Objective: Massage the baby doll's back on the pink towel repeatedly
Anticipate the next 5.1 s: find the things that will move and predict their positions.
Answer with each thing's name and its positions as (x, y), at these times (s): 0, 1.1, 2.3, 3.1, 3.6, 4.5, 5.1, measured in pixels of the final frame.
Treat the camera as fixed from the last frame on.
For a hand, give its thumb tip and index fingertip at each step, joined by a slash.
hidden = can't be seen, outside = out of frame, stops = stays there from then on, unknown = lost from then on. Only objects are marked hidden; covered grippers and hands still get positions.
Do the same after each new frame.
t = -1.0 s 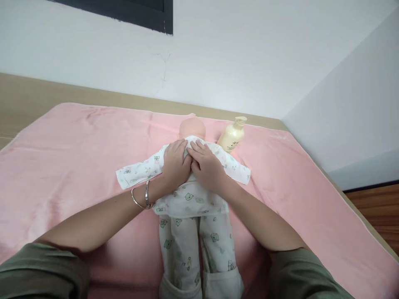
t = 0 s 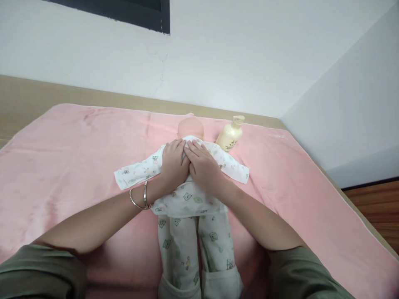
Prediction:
left hand: (186, 152)/(189, 144) (188, 150)/(186, 151) (185, 149)/(186, 151) (186, 150)/(187, 148) stops
right hand: (192, 158)/(186, 144) (196, 152)/(199, 144) (195, 153)/(200, 141) (196, 150)/(194, 143) (196, 147)/(197, 141) (197, 148)/(197, 145) (196, 148)/(195, 146)

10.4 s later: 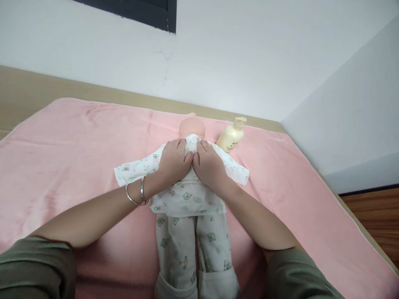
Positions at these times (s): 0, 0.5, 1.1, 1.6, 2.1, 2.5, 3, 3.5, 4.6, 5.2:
left hand: (188, 150)/(188, 149) (188, 150)/(187, 151) (189, 152)/(189, 148) (189, 156)/(191, 144) (187, 150)/(188, 142) (187, 151)/(188, 141) (188, 153)/(188, 142) (188, 156)/(189, 143) (227, 104)/(231, 112) (182, 103)/(190, 109)
right hand: (196, 151)/(196, 141) (196, 152)/(200, 143) (196, 150)/(199, 143) (199, 145)/(199, 144) (198, 148)/(196, 143) (200, 148)/(198, 133) (198, 150)/(194, 138) (200, 149)/(194, 137) (238, 125)/(240, 109) (230, 121)/(231, 118)

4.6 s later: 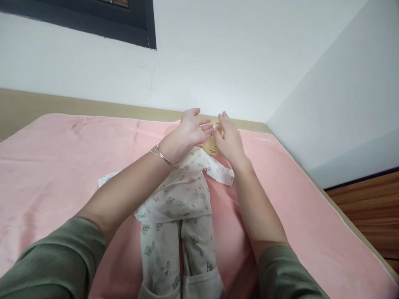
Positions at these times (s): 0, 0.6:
left hand: (202, 110)/(209, 117) (155, 112)/(168, 117)
right hand: (215, 128)/(216, 113) (208, 125)/(211, 123)

